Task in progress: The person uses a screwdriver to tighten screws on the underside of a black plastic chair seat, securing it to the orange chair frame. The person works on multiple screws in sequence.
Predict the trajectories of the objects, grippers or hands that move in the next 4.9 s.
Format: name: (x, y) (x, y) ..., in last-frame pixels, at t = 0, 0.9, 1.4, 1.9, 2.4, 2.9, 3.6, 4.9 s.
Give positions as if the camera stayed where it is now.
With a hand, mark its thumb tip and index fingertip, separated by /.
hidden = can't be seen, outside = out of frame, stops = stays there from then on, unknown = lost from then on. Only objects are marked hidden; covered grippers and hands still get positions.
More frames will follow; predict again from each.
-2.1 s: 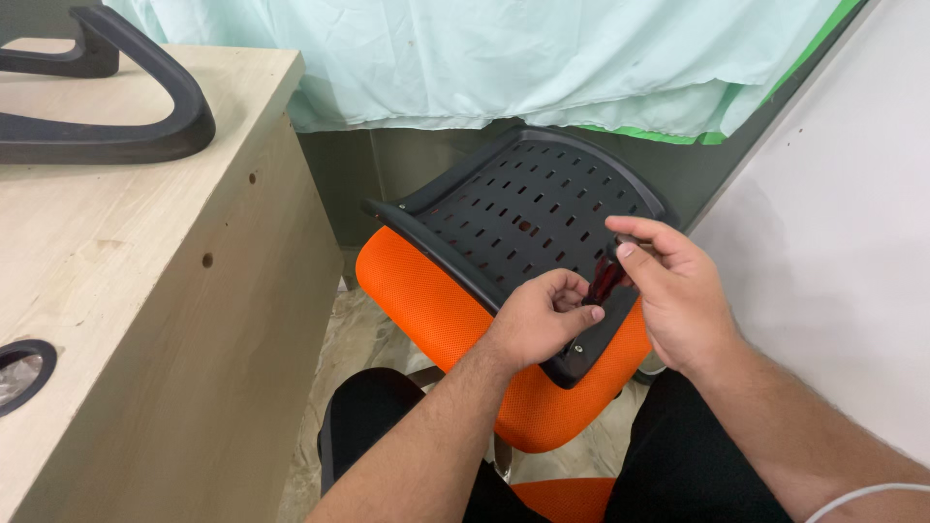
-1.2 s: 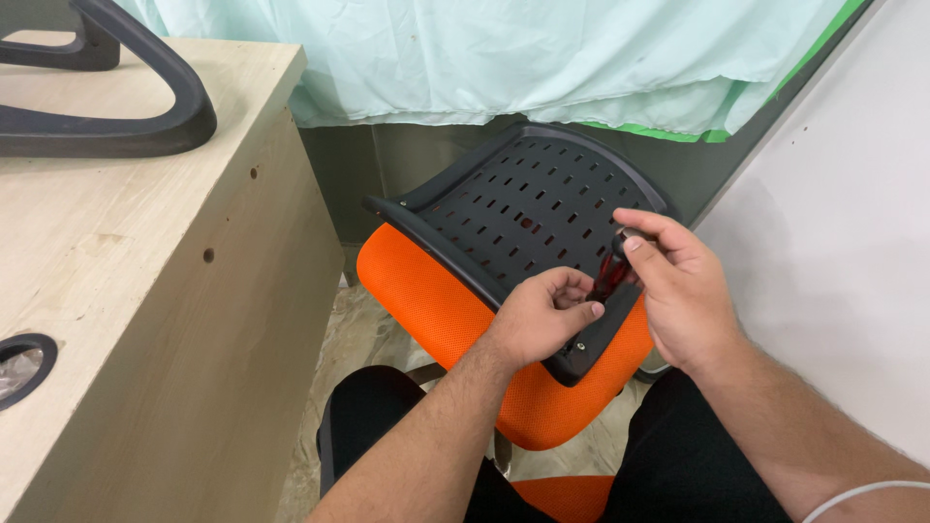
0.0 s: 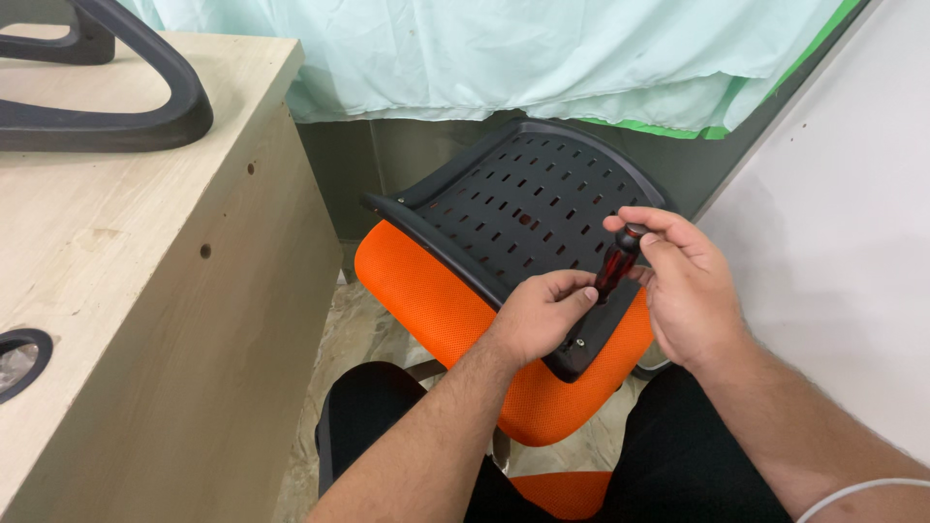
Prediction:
left hand: (595, 294)/(599, 283) (594, 289)/(606, 284) (604, 300)/(597, 278) (601, 306)/(595, 292) (601, 299)/(598, 287) (596, 293)/(605, 287) (603, 300)/(595, 280) (576, 347)/(558, 340)
right hand: (646, 239)/(625, 219) (652, 231)/(628, 211) (645, 228)/(626, 204) (635, 227)/(620, 210) (635, 229)/(622, 209) (650, 225)/(629, 212) (645, 230)/(635, 203) (635, 252)/(624, 214)

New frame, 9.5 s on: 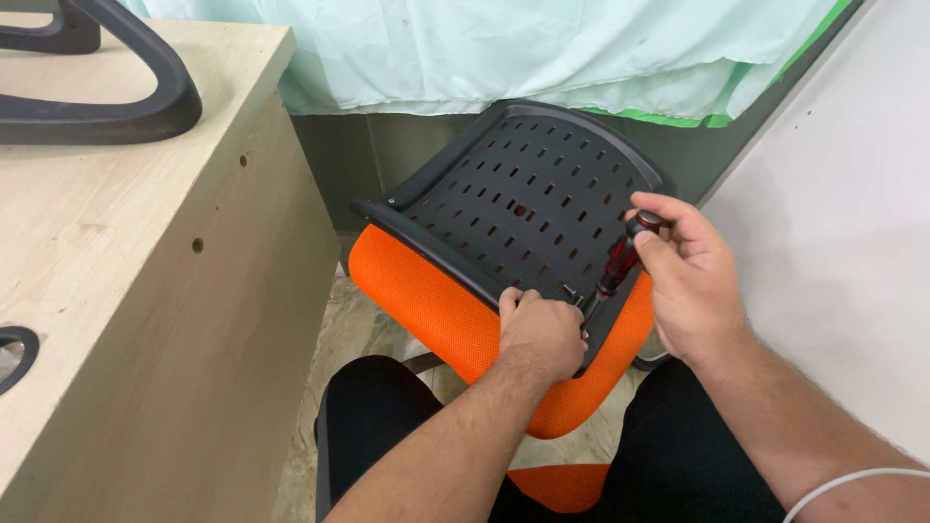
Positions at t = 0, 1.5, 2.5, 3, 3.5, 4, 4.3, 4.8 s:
left hand: (582, 343)/(568, 347) (576, 350)/(562, 341) (583, 347)/(560, 343) (580, 346)/(564, 342) (568, 345)/(569, 348) (579, 347)/(563, 341) (582, 346)/(565, 342) (621, 291)/(622, 291)
right hand: (641, 233)/(636, 200) (636, 236)/(632, 203) (641, 233)/(632, 198) (640, 227)/(635, 196) (650, 229)/(638, 197) (646, 226)/(640, 196) (651, 231)/(640, 199) (654, 213)/(648, 184)

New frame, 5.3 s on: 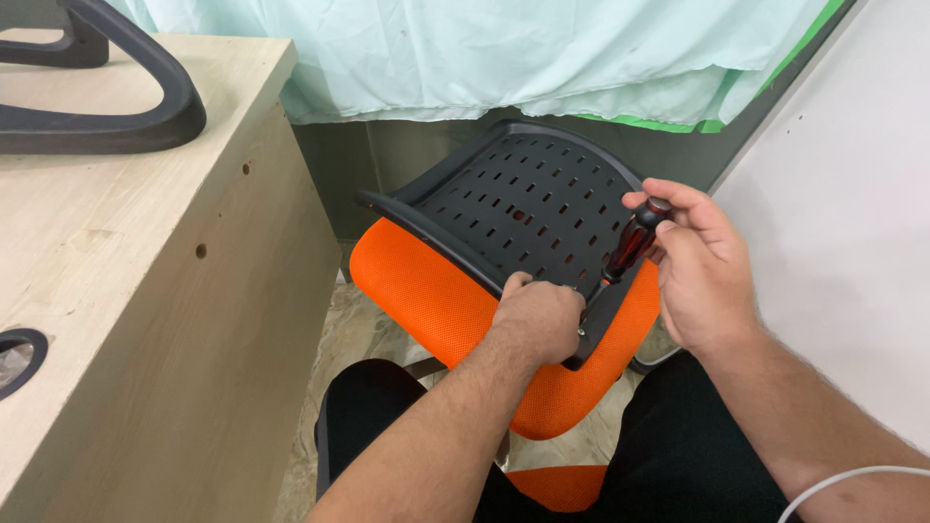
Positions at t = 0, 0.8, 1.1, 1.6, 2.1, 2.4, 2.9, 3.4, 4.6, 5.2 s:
left hand: (556, 332)/(567, 335) (566, 337)/(570, 336) (583, 346)/(560, 337) (582, 344)/(566, 333) (580, 346)/(563, 334) (582, 339)/(565, 334) (586, 337)/(565, 324) (576, 334)/(566, 328) (564, 340)/(575, 324) (572, 317)/(570, 300)
right hand: (661, 230)/(651, 193) (633, 232)/(639, 196) (635, 235)/(648, 188) (653, 230)/(641, 197) (642, 227)/(641, 190) (640, 226)/(641, 188) (658, 218)/(646, 187) (649, 221)/(645, 188) (642, 226)/(633, 191) (649, 221)/(639, 184)

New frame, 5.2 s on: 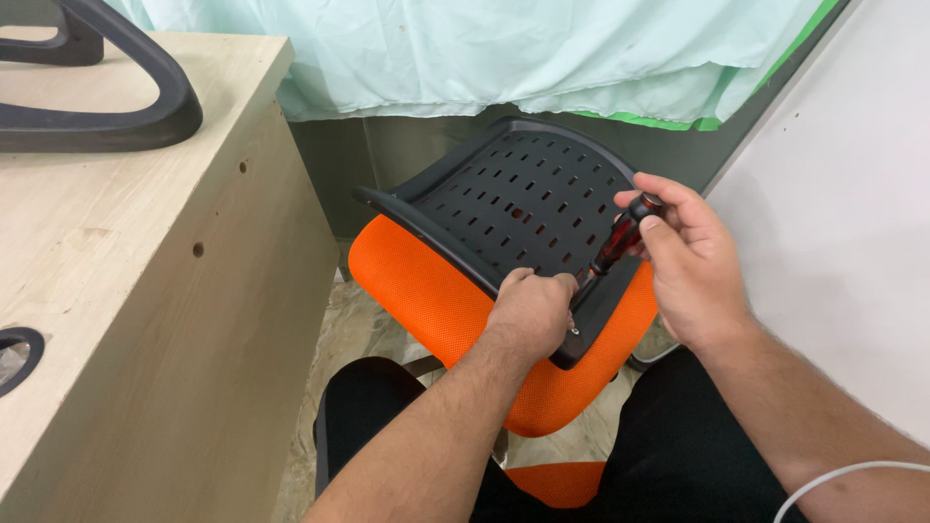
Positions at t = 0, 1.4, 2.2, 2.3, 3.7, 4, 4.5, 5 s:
red and black screwdriver: (619, 241) (619, 282) (586, 247) (566, 248) (484, 252) (512, 252) (569, 238) (591, 241)
black perforated plastic chair panel: (516, 214) (516, 212) (489, 213) (484, 212) (476, 215) (476, 217) (473, 228) (463, 256)
orange swivel chair: (485, 295) (493, 294) (486, 305) (486, 304) (483, 303) (493, 301) (485, 291) (486, 319)
black bolt: hidden hidden (538, 249) (512, 248) (431, 258) hidden hidden hidden
left hand: (569, 315)/(567, 298) (591, 279)/(597, 263) (535, 255)/(533, 240) (507, 252)/(505, 237) (433, 265)/(431, 252) (451, 276)/(452, 264) (539, 279)/(532, 264) (587, 271)/(580, 256)
right hand: (645, 218)/(635, 181) (627, 286)/(621, 266) (592, 262)/(590, 227) (577, 261)/(573, 228) (500, 262)/(496, 239) (528, 266)/(523, 239) (589, 253)/(585, 227) (609, 255)/(605, 227)

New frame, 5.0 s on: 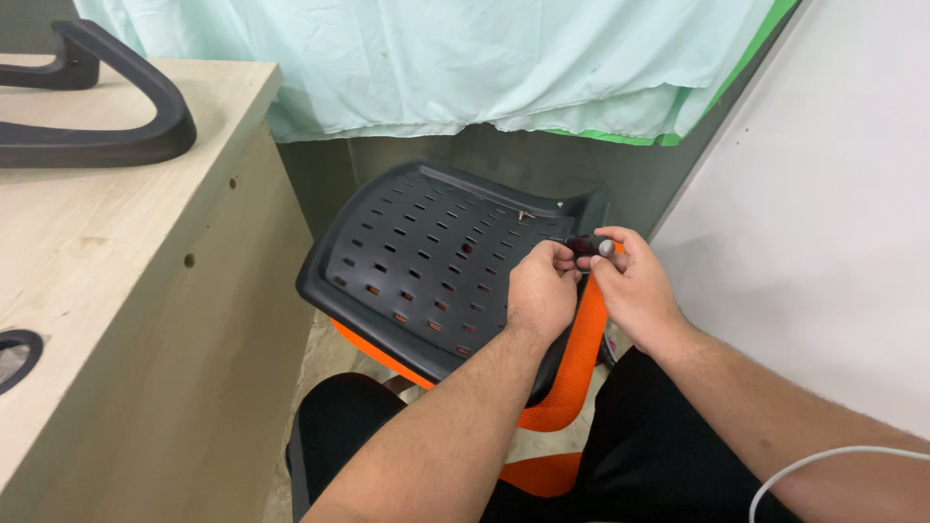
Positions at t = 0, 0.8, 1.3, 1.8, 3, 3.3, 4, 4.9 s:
red and black screwdriver: (580, 245) (559, 266) (553, 270) (550, 278) (529, 310) (532, 309) (531, 310) (522, 304)
black perforated plastic chair panel: (459, 259) (482, 256) (474, 259) stops
black bolt: hidden (518, 314) (499, 315) (480, 316) stops
left hand: (576, 274)/(570, 259) (510, 322)/(513, 308) (532, 338)/(523, 331) (545, 365)/(532, 349) (498, 372)/(508, 362) (501, 363)/(514, 357) (491, 363)/(519, 354) (526, 358)/(524, 359)
right hand: (596, 259)/(594, 233) (577, 276)/(570, 256) (574, 275)/(568, 255) (569, 283)/(559, 262) (541, 293)/(533, 260) (538, 291)/(529, 261) (538, 295)/(529, 264) (530, 286)/(515, 257)

